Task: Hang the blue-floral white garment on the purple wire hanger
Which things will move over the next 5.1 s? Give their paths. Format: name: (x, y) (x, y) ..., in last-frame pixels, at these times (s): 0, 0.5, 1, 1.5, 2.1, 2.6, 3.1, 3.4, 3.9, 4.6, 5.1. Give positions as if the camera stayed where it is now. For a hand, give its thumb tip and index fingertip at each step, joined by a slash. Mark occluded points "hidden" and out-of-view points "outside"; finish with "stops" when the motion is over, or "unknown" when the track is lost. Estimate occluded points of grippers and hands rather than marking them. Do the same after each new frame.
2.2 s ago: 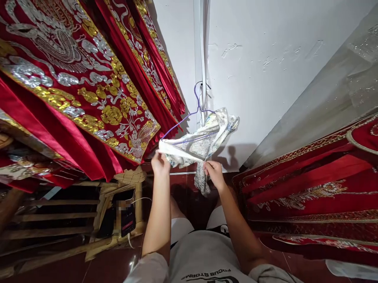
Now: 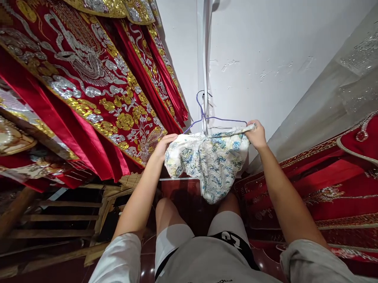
blue-floral white garment: (210, 160) (214, 155) (207, 157) (214, 154) (203, 210) (200, 157) (200, 154) (196, 156) (201, 149) (202, 160) (203, 153)
purple wire hanger: (208, 127) (207, 125) (203, 124) (193, 125) (203, 149) (213, 122) (205, 125) stops
right hand: (242, 130)/(244, 125) (247, 131)/(242, 134) (240, 132)/(234, 134) (241, 133)/(224, 137) (208, 143)/(207, 145) (227, 116)/(240, 128) (211, 159)/(210, 165) (198, 168)/(199, 175) (202, 176)/(201, 183) (204, 136)/(203, 143) unknown

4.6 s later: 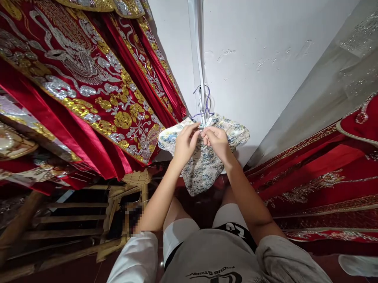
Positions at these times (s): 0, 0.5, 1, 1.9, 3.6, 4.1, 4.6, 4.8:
blue-floral white garment: (203, 155) (203, 148) (212, 145) (214, 176) (211, 156) (213, 155) (217, 152) (220, 146)
purple wire hanger: (203, 116) (203, 116) (203, 116) (203, 116) (210, 120) (208, 117) (209, 116) (219, 104)
left hand: (199, 133)/(201, 128) (179, 122)/(181, 124) (176, 155)/(178, 158) (212, 171)/(216, 169) (175, 130)/(180, 128) (172, 122)/(173, 123) (175, 128)/(178, 126) (178, 117)/(181, 116)

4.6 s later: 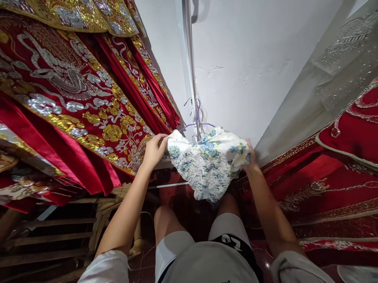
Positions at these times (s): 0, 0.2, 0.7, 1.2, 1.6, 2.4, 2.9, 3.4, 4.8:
blue-floral white garment: (210, 161) (212, 155) (198, 203) (170, 183) (195, 161) (193, 160) (200, 154) (195, 157) (198, 157)
purple wire hanger: (200, 128) (206, 120) (183, 151) (169, 152) (198, 132) (189, 132) stops
left hand: (168, 138)/(170, 136) (170, 128)/(174, 126) (188, 144)/(184, 156) (173, 142)/(173, 148) (196, 113)/(192, 119) (185, 154)/(187, 152) (201, 180)/(202, 181) (201, 181)/(201, 184) (159, 161)/(161, 168)

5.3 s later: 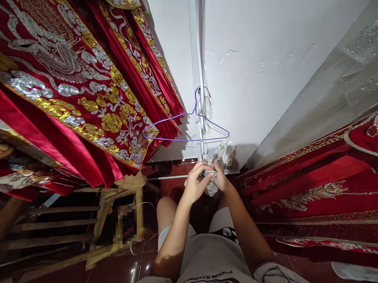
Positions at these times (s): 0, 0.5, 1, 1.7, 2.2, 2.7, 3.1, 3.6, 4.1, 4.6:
blue-floral white garment: (217, 167) (204, 173) (194, 168) (210, 160) (214, 160) (207, 162) (208, 165) (188, 207) (202, 156) (201, 153)
purple wire hanger: (192, 126) (192, 126) (204, 129) (204, 126) (200, 124) (193, 119) (189, 120) (197, 174) (224, 117) (205, 127)
left hand: (210, 171)/(209, 171) (192, 178)/(188, 183) (170, 152)/(171, 153) (174, 135)/(177, 137) (176, 126)/(181, 123) (184, 116)/(185, 113) (187, 111)/(184, 107) (209, 162)/(210, 167) (164, 133)/(172, 131) (187, 168)/(185, 164)
right hand: (213, 159)/(202, 167) (209, 149)/(204, 146) (218, 150)/(211, 149) (238, 134)/(241, 128) (234, 128)/(222, 137) (207, 153)/(205, 147) (206, 144)/(204, 140) (207, 154)/(201, 150) (236, 117)/(232, 122) (220, 153)/(218, 152)

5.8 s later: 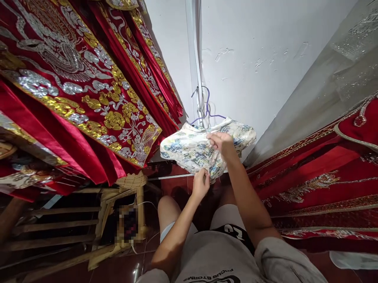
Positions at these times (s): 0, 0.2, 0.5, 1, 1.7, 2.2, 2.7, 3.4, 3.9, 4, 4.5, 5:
blue-floral white garment: (206, 149) (205, 152) (206, 156) (204, 150) (206, 177) (202, 170) (205, 160) (216, 157) (215, 155) (215, 155) (225, 149) (213, 190)
purple wire hanger: (207, 119) (207, 119) (207, 119) (207, 119) (207, 119) (207, 119) (209, 127) (205, 122) (206, 121) (207, 122) (218, 110) (202, 142)
left hand: (209, 175)/(208, 179) (207, 168)/(207, 169) (205, 131)/(205, 131) (160, 145)/(162, 150) (203, 161)/(206, 155) (179, 175)/(175, 182) (175, 137)/(175, 139) (170, 128)/(169, 126) (173, 131)/(174, 130) (170, 131)/(172, 132) (202, 117)/(202, 110) (197, 141)/(191, 151)
right hand: (207, 136)/(209, 142) (207, 130)/(207, 135) (208, 135)/(209, 141) (205, 162)/(209, 168) (200, 161)/(197, 166) (213, 141)/(211, 142) (221, 148)/(223, 152) unknown

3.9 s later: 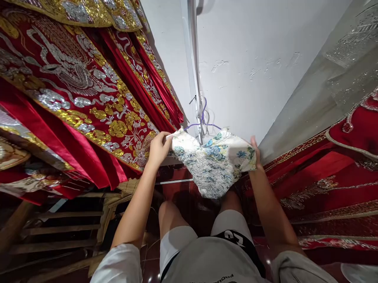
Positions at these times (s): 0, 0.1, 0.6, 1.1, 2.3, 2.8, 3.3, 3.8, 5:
blue-floral white garment: (214, 160) (213, 160) (222, 154) (209, 195) (205, 157) (202, 150) (206, 152) (204, 156) (208, 165)
purple wire hanger: (202, 128) (203, 129) (212, 118) (194, 151) (202, 132) (197, 129) stops
left hand: (173, 137)/(174, 136) (170, 136)/(172, 137) (200, 124)/(200, 117) (195, 147)/(190, 157) (200, 118)/(202, 125) (197, 177)/(197, 173) (204, 180)/(205, 182) (210, 180)/(210, 184) (182, 166)/(182, 168)
right hand: (251, 139)/(235, 145) (252, 139)/(242, 142) (264, 140)/(257, 139) (229, 214)/(213, 197) (205, 162)/(207, 176) (206, 172)/(205, 178) (203, 174)/(206, 182) (203, 134)/(204, 144) (207, 180)/(211, 188)

